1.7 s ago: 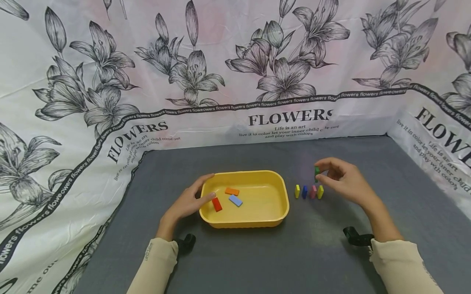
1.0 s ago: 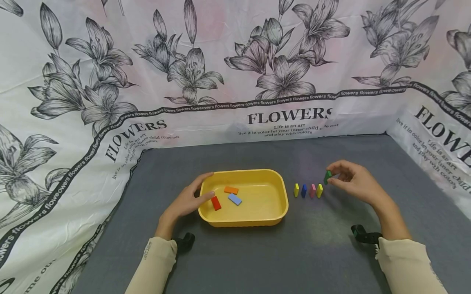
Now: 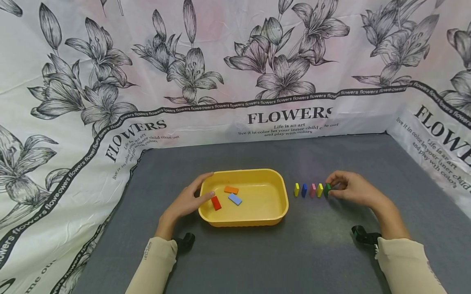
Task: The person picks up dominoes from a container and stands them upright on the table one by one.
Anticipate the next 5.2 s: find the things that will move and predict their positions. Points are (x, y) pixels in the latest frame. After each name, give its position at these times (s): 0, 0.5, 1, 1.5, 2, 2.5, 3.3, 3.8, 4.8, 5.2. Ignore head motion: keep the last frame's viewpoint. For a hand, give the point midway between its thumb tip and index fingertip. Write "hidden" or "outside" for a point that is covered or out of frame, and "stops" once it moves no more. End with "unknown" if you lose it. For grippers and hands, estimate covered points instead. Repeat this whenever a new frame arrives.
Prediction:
right hand: (329, 190) (329, 190) (328, 189) (330, 188) (332, 177) (309, 170) (263, 181) (244, 192) (234, 199) (236, 201)

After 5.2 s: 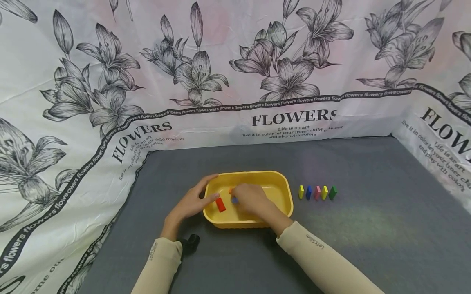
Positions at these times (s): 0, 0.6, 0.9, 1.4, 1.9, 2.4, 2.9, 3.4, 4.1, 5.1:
light blue domino: (235, 200) (243, 194) (254, 186) (275, 178) (298, 172) (325, 168) (343, 175) (344, 189) (343, 194) (343, 193)
right hand: (240, 202) (243, 194) (255, 186) (276, 178) (299, 173) (324, 169) (342, 175) (345, 188) (343, 192) (341, 187)

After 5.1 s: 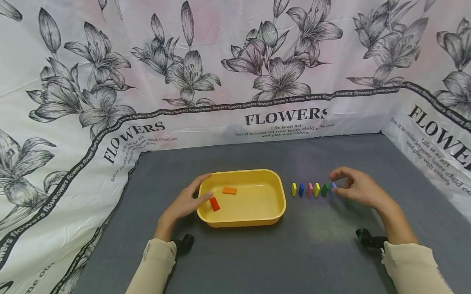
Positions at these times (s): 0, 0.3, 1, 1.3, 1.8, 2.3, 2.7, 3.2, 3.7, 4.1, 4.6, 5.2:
right hand: (332, 184) (326, 180) (274, 179) (261, 182) (257, 181) (296, 169) (325, 173) (328, 190) (327, 191) (328, 186) (328, 189) (330, 191)

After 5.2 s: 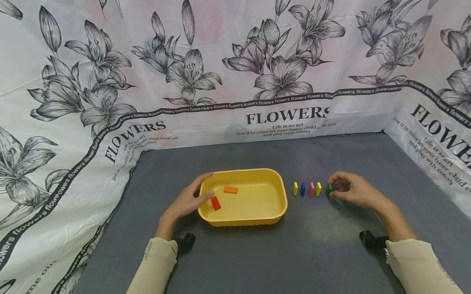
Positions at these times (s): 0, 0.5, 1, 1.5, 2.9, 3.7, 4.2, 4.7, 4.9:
right hand: (331, 190) (341, 187) (339, 194) (339, 191) (341, 188) (292, 175) (256, 181) (241, 184) (237, 186)

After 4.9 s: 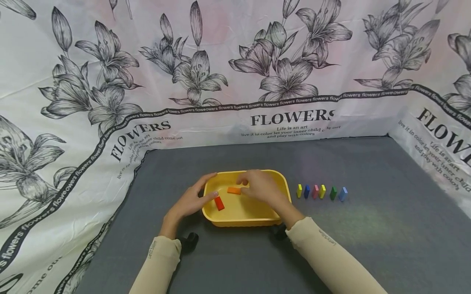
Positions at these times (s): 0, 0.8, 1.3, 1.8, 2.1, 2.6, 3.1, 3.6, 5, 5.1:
orange domino: (235, 190) (231, 190) (230, 191) (235, 192) (244, 187) (258, 173) (302, 159) (346, 159) (354, 193) (354, 194)
right hand: (242, 187) (235, 190) (237, 191) (242, 194) (245, 188) (260, 174) (303, 161) (345, 160) (356, 193) (356, 194)

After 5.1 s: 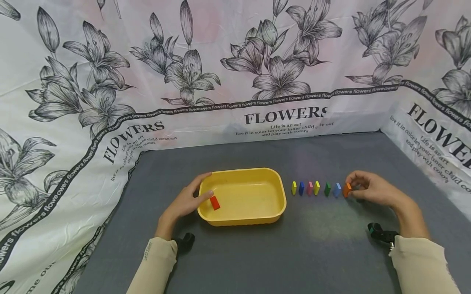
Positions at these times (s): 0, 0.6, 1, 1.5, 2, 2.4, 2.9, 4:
right hand: (349, 190) (348, 190) (348, 189) (345, 177) (310, 168) (274, 172) (239, 186) (217, 197)

